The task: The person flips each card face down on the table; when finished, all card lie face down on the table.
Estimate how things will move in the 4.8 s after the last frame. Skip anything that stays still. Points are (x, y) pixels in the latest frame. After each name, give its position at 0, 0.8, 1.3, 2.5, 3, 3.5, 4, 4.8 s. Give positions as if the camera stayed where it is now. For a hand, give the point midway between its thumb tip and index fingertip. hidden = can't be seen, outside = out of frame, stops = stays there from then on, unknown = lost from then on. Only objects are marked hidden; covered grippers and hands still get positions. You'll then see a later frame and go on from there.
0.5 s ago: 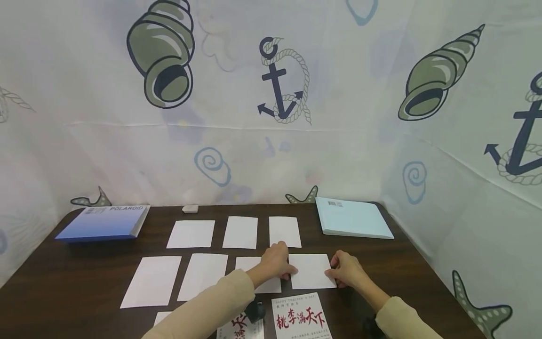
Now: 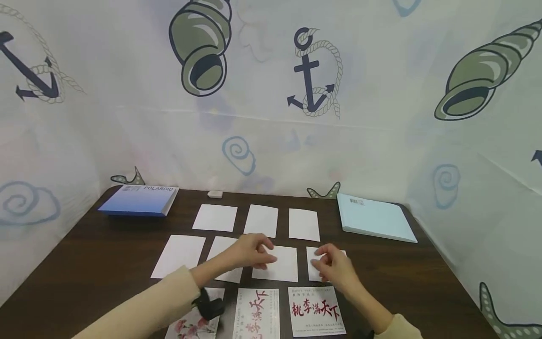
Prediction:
card with pink flowers and white back: (194, 322) (185, 323) (182, 326) (184, 313) (182, 318) (180, 322) (196, 322) (196, 322)
left hand: (267, 254) (179, 297) (180, 294) (188, 288) (180, 294) (179, 295) (180, 295) (238, 289)
right hand: (305, 258) (214, 298) (212, 297) (204, 304) (207, 316) (220, 306) (265, 297) (272, 291)

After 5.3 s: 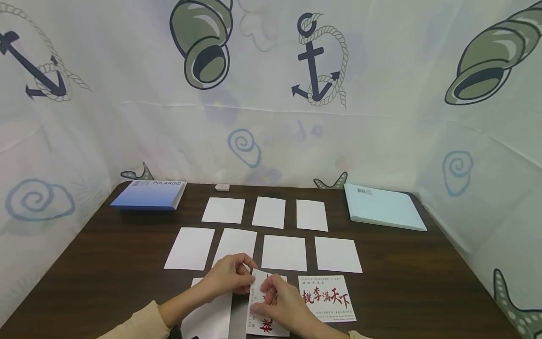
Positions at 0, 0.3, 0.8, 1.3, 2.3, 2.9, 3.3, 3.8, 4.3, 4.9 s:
left hand: (248, 275) (252, 271) (255, 277) (244, 283) (244, 283) (281, 274) (292, 274) (293, 275) (301, 273) (301, 273)
right hand: (251, 298) (249, 295) (269, 288) (275, 303) (325, 275) (328, 275) (329, 275) (300, 294) (308, 295) (340, 286)

